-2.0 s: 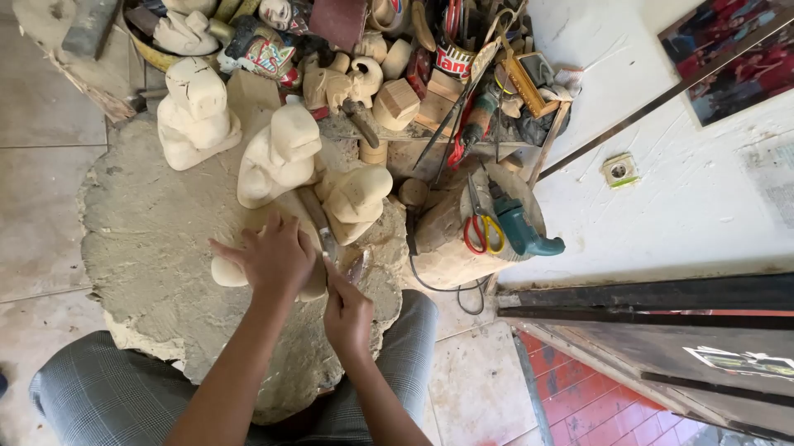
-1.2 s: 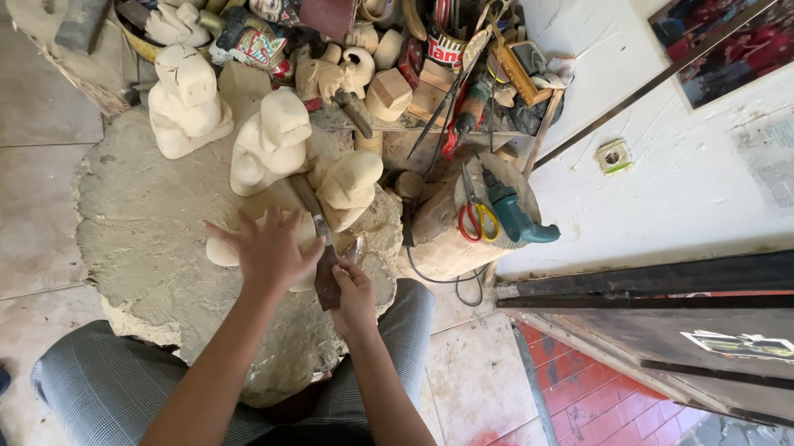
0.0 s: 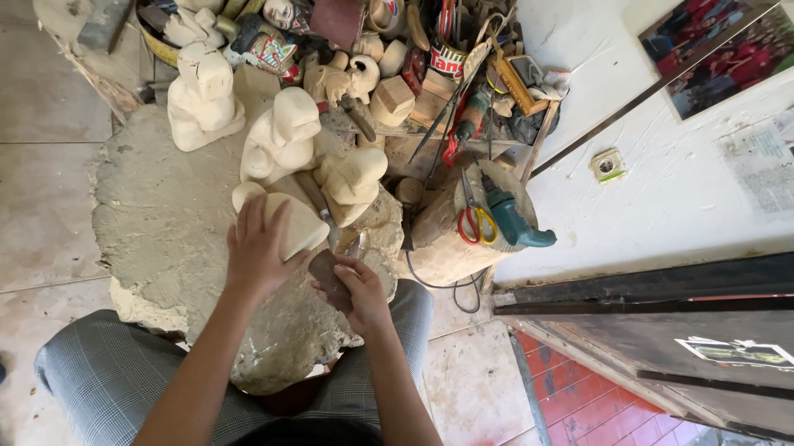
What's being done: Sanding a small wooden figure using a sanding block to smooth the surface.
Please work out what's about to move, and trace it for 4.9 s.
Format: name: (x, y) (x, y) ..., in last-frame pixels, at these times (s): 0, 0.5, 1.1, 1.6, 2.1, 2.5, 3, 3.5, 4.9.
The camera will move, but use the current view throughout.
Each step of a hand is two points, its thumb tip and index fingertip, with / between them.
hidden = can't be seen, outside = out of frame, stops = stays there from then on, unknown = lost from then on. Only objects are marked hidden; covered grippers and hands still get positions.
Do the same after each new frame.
brown sandpaper sanding block: (331, 279) (321, 223) (303, 207) (307, 211) (310, 210) (303, 207) (307, 225) (306, 229) (304, 212)
left hand: (308, 255)/(287, 201) (295, 225)/(285, 196) (281, 218)/(283, 193) stops
right hand: (336, 268)/(333, 258) (323, 231)/(317, 215) (308, 220)/(293, 208) (310, 226)/(296, 213) (313, 225)/(298, 213) (313, 223)/(294, 210) (317, 233)/(300, 218) (303, 241)/(298, 217) (298, 213)/(296, 205)

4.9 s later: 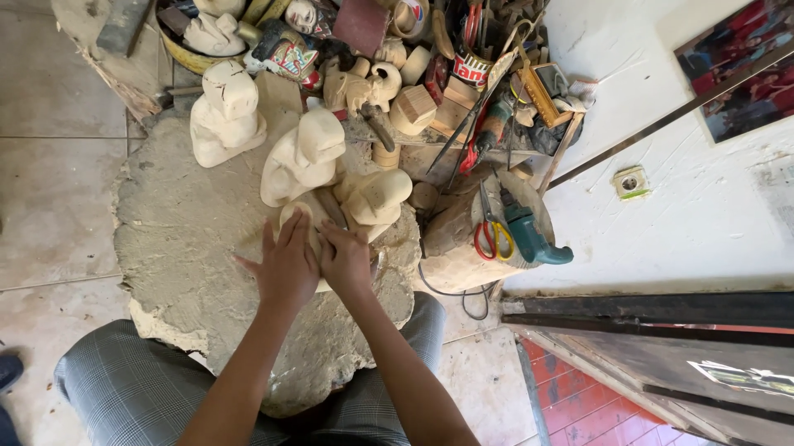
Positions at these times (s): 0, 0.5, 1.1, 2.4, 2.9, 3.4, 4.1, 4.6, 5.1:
brown sandpaper sanding block: (325, 235) (326, 234) (324, 235) (341, 248) (343, 251) (349, 259) (337, 256) (327, 258) (319, 254)
left hand: (302, 248)/(305, 217) (304, 249)/(306, 217) (303, 248)/(305, 217) (301, 247)/(307, 217) (302, 246)/(309, 217) (302, 247)/(308, 217) (316, 293)/(305, 216) stops
right hand: (319, 237)/(317, 228) (320, 234)/(317, 226) (317, 235)/(316, 228) (335, 250)/(332, 239) (340, 250)/(336, 239) (345, 262)/(343, 251) (332, 255)/(330, 246) (318, 267)/(317, 260) (310, 262)/(308, 255)

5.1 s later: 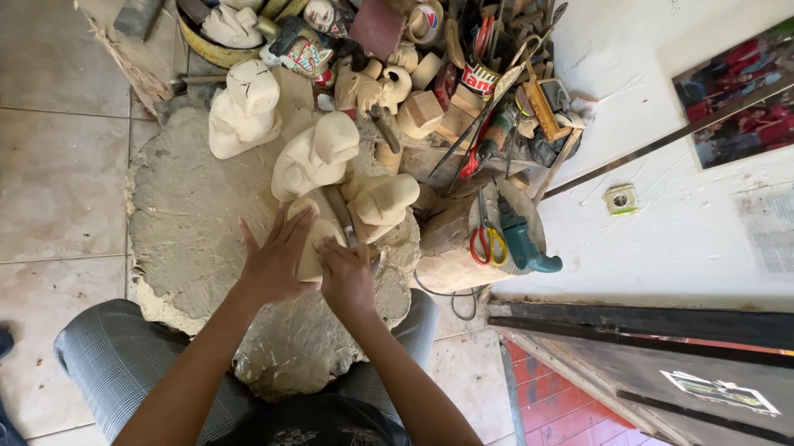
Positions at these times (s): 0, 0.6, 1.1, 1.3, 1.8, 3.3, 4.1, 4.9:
brown sandpaper sanding block: (328, 250) (321, 233) (322, 232) (326, 250) (331, 241) (332, 242) (322, 236) (321, 262)
right hand: (319, 257)/(318, 250) (316, 234)/(315, 232) (316, 230)/(314, 230) (321, 256)/(318, 252) (322, 243)/(321, 238) (324, 244)/(323, 238) (319, 244)/(316, 245) (321, 272)/(314, 264)

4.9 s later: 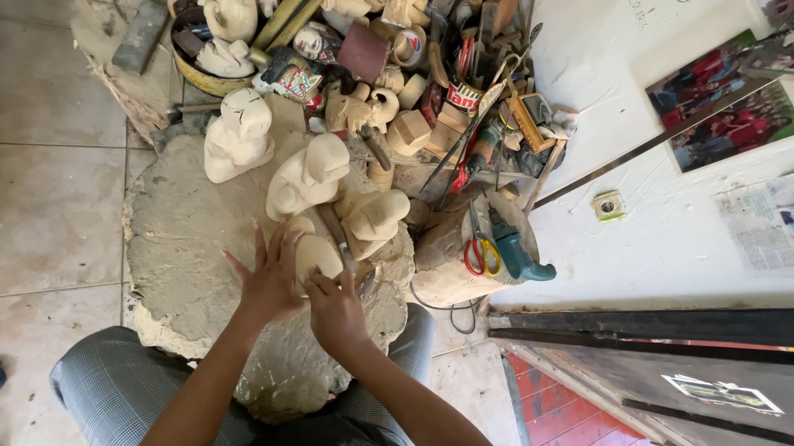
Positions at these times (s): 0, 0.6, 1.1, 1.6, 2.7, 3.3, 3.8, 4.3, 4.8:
brown sandpaper sanding block: (314, 279) (304, 263) (316, 246) (327, 243) (346, 273) (334, 279) (330, 274) (321, 277) (324, 266)
right hand: (314, 288)/(307, 281) (311, 270)/(298, 263) (313, 247)/(312, 248) (321, 242)/(319, 240) (339, 275)/(339, 269) (330, 288)/(325, 283) (324, 282)/(320, 279) (329, 287)/(312, 275) (317, 276)/(314, 275)

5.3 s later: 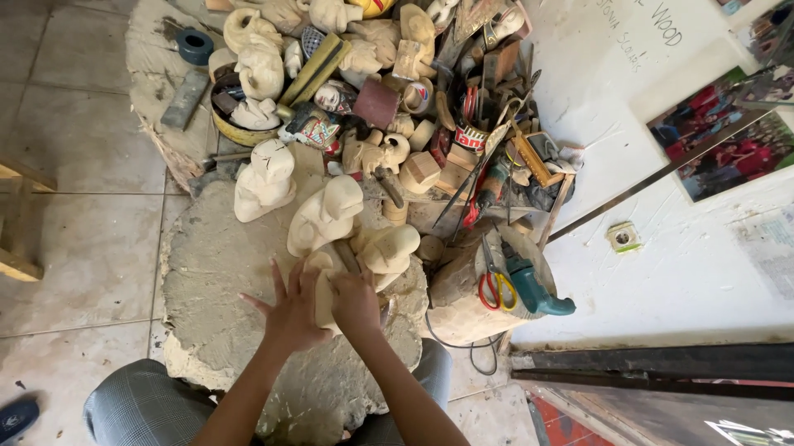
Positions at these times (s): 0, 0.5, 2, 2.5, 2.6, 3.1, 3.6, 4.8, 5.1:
small pale wooden figure: (326, 291) (332, 296) (333, 298) (338, 286) (337, 291) (341, 296) (341, 307) (324, 318) (324, 316)
brown sandpaper sanding block: (336, 282) (344, 273) (396, 320) (392, 324) (393, 326) (387, 326) (377, 329) (357, 305) (357, 307)
left hand: (324, 336)/(315, 269) (327, 336)/(318, 272) (372, 340)/(380, 319) (372, 310)/(359, 269) (367, 299)/(337, 253) (363, 328)/(315, 272) (351, 333)/(337, 290) (329, 297)/(344, 298) (333, 297)/(342, 296)
right hand: (334, 288)/(333, 289) (336, 273)/(337, 272) (401, 302)/(398, 308) (395, 308)/(393, 313) (396, 310)/(393, 314) (389, 310)/(388, 315) (376, 307)/(372, 303) (363, 314)/(355, 298) (365, 322)/(357, 299)

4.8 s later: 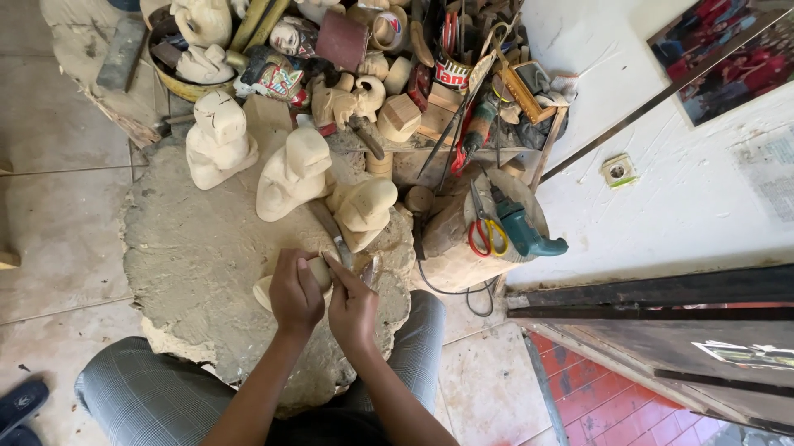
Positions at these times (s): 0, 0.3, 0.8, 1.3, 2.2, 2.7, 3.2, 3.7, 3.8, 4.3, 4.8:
small pale wooden figure: (295, 281) (295, 279) (296, 279) (297, 279) (308, 265) stops
brown sandpaper sanding block: (329, 265) (330, 267) (325, 261) (334, 267) (337, 247) (342, 252) (335, 246) (336, 242) (333, 238) (333, 243) (335, 247)
left hand: (298, 259)/(316, 258) (303, 259)/(315, 256) (298, 259)/(315, 257) (296, 258)/(318, 256) (309, 240)/(322, 247) (311, 243)/(324, 244) stops
right hand: (337, 274)/(326, 258) (340, 281)/(330, 258) (336, 269)/(323, 254) (339, 286)/(327, 269) (343, 255)/(337, 237) (344, 273)/(342, 252) (346, 262)/(332, 242) (351, 264)/(335, 240) (349, 253)/(330, 231) (351, 265)/(333, 244) (353, 268)/(336, 246)

